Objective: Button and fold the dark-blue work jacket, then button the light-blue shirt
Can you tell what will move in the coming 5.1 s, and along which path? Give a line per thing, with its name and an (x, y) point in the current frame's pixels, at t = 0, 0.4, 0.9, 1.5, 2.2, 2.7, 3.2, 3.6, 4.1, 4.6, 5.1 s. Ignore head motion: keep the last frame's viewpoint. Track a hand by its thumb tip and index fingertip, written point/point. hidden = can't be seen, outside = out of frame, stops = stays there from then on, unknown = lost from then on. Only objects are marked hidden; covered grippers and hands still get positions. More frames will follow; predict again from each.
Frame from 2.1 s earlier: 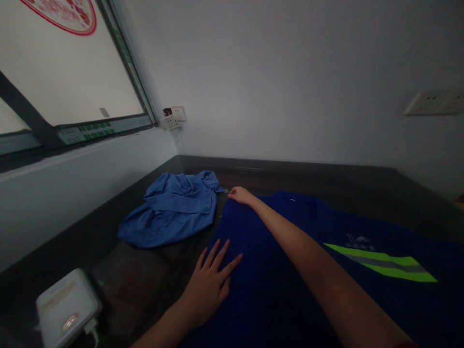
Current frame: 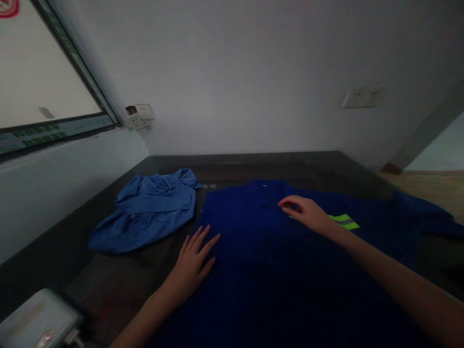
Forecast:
left hand: (209, 255)/(219, 236) (211, 208)/(207, 196) (220, 207)/(214, 197) (222, 207)/(217, 196) (222, 207)/(219, 196) (264, 236)/(273, 224) (269, 245)/(279, 226) (265, 242)/(279, 230) (304, 267)/(317, 250) (307, 273)/(321, 250) (330, 245)/(342, 232)
right hand: (285, 208)/(280, 207) (389, 278)/(384, 269) (380, 265)/(362, 256) (382, 303)/(360, 289) (391, 305)/(369, 286) (329, 279)/(319, 247) (327, 288)/(317, 251) (328, 288)/(317, 251) (335, 282)/(324, 249) (336, 282)/(325, 249) (444, 241)/(436, 242)

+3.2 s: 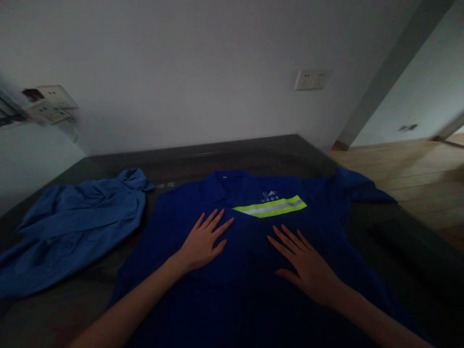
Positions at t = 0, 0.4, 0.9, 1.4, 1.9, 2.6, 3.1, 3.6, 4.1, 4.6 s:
dark-blue work jacket: (239, 263) (239, 263) (239, 263) (239, 263) (239, 263) (240, 243) (245, 240) (243, 244) (241, 247) (247, 251)
left hand: (225, 240)/(233, 219) (220, 239)/(233, 223) (255, 257)/(267, 237) (259, 261)/(270, 237) (280, 229)/(289, 215) (308, 199)/(304, 189) (306, 198)/(300, 185) (304, 197)/(297, 182) (305, 199)/(305, 189) (305, 199)/(307, 191)
right hand: (276, 272)/(268, 238) (276, 272)/(268, 238) (282, 265)/(275, 234) (282, 265)/(275, 235) (365, 208)/(360, 210) (370, 186)/(375, 186) (452, 190)/outside unknown

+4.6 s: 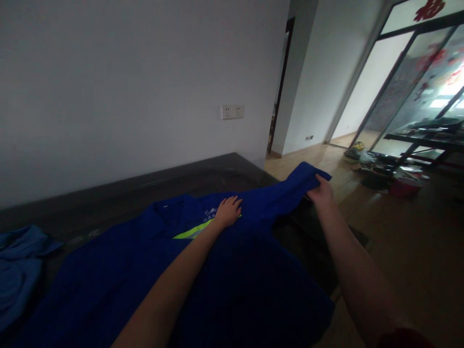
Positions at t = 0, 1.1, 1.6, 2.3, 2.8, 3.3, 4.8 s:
dark-blue work jacket: (194, 280) (192, 307) (193, 306) (193, 299) (196, 280) (194, 283) (194, 285)
left hand: (241, 208)/(242, 200) (137, 282)/(138, 271) (95, 260)/(105, 248) (127, 255)/(127, 253) (236, 189)/(230, 193) (236, 190)/(232, 190) (248, 209)/(245, 198)
right hand: (313, 175)/(313, 172) (227, 255)/(204, 255) (264, 234)/(255, 234) (266, 231)/(259, 221) (271, 230)/(261, 227) (270, 232)/(268, 237) (261, 253)/(252, 232)

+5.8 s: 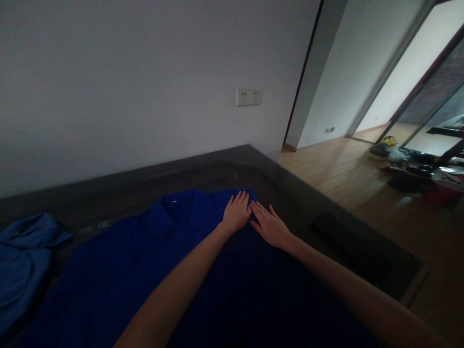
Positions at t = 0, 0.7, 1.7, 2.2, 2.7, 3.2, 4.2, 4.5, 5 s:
dark-blue work jacket: (203, 280) (203, 280) (203, 280) (203, 280) (203, 280) (203, 280) (203, 300) (201, 299) (200, 305)
left hand: (250, 205)/(248, 195) (248, 236)/(243, 218) (159, 280)/(163, 250) (135, 287)/(140, 260) (131, 327)/(147, 291) outside/(145, 306) (74, 257)/(68, 259) unknown
right hand: (251, 222)/(249, 206) (242, 195)/(238, 189) (237, 203)/(239, 194) (236, 206)/(238, 195) (238, 206)/(237, 197) (243, 230)/(239, 212) (252, 197)/(254, 190) (249, 199)/(255, 197) (247, 197)/(252, 198)

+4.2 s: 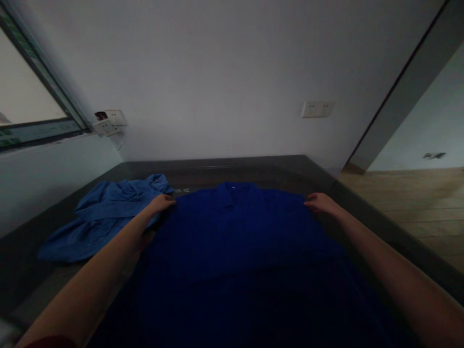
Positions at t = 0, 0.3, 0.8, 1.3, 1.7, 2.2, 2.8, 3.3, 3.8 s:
dark-blue work jacket: (239, 273) (237, 271) (237, 274) (237, 258) (236, 249) (234, 239) (234, 238) (236, 244) (235, 263)
right hand: (302, 203)/(306, 198) (299, 203)/(306, 203) (297, 201)/(302, 204) (293, 200)/(296, 202) (286, 188)/(288, 190) (279, 181)/(281, 182) (274, 182)/(276, 176) (274, 193)/(275, 186) (283, 190)/(280, 186)

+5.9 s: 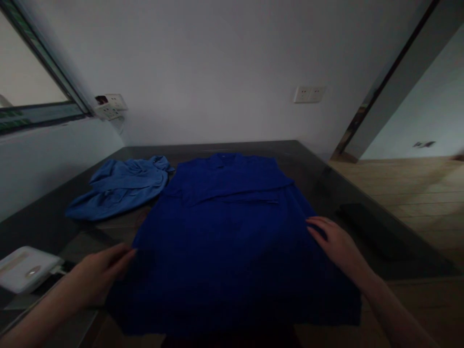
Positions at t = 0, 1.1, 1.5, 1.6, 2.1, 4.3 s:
left hand: (139, 251)/(132, 265) (229, 214)/(233, 213) (237, 224)/(242, 211) (237, 225)/(241, 211) (243, 285)/(255, 257) (136, 292)/(146, 271)
right hand: (310, 228)/(306, 224) (303, 198)/(304, 195) (285, 204)/(286, 195) (284, 205)/(286, 195) (293, 247)/(289, 226) unknown

